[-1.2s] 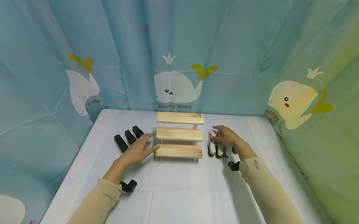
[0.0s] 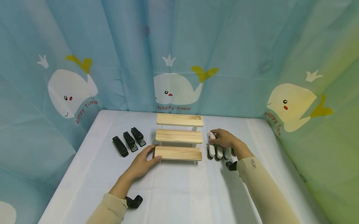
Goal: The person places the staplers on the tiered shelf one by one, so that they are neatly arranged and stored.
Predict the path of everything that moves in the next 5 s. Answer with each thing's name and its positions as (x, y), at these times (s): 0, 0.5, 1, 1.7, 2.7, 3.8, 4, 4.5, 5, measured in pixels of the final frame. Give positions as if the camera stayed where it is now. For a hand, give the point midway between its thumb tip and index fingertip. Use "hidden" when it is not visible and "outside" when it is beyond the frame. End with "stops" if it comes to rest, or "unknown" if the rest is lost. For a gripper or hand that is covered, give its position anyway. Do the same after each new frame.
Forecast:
small pink stapler: (212, 136) (211, 136) (211, 136) (211, 135) (211, 127) (209, 116) (208, 115) (204, 114) (197, 114)
right hand: (217, 136) (216, 136) (215, 137) (215, 135) (215, 126) (214, 115) (212, 114) (208, 113) (201, 112)

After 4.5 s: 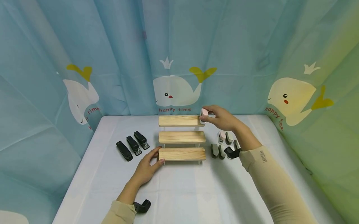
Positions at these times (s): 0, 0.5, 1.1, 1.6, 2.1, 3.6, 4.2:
small pink stapler: (204, 114) (198, 114) (191, 114) (186, 115) (179, 116) (168, 116) (167, 116)
right hand: (208, 112) (202, 112) (195, 112) (190, 113) (182, 114) (171, 120) (170, 116)

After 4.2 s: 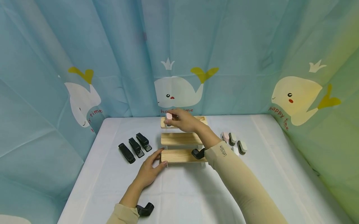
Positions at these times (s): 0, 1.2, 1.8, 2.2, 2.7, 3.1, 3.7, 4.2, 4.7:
right hand: (171, 117) (172, 117) (175, 116) (183, 113) (195, 111) (205, 111) (216, 113) (223, 118) (226, 124)

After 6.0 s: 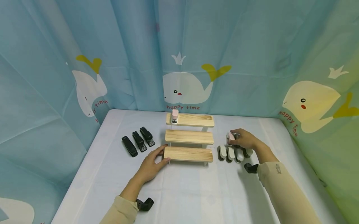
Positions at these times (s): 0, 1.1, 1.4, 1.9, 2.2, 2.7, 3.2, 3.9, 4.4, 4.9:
small pink stapler: (231, 138) (230, 138) (229, 137) (229, 137) (228, 136) (226, 134) (225, 132) (223, 127) (221, 123) (218, 120)

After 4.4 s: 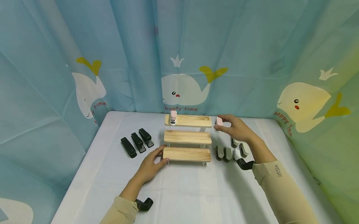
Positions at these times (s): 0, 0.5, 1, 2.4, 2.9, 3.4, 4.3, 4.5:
small pink stapler: (219, 123) (216, 120) (212, 117) (199, 117) (195, 117) (191, 116) (187, 116) (187, 116)

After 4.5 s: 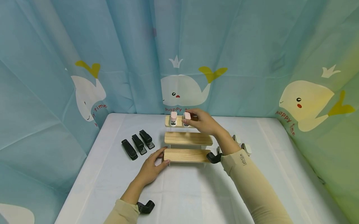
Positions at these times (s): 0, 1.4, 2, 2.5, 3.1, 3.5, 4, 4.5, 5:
right hand: (190, 115) (191, 115) (193, 115) (201, 116) (211, 119) (220, 122) (227, 129) (227, 140) (227, 147)

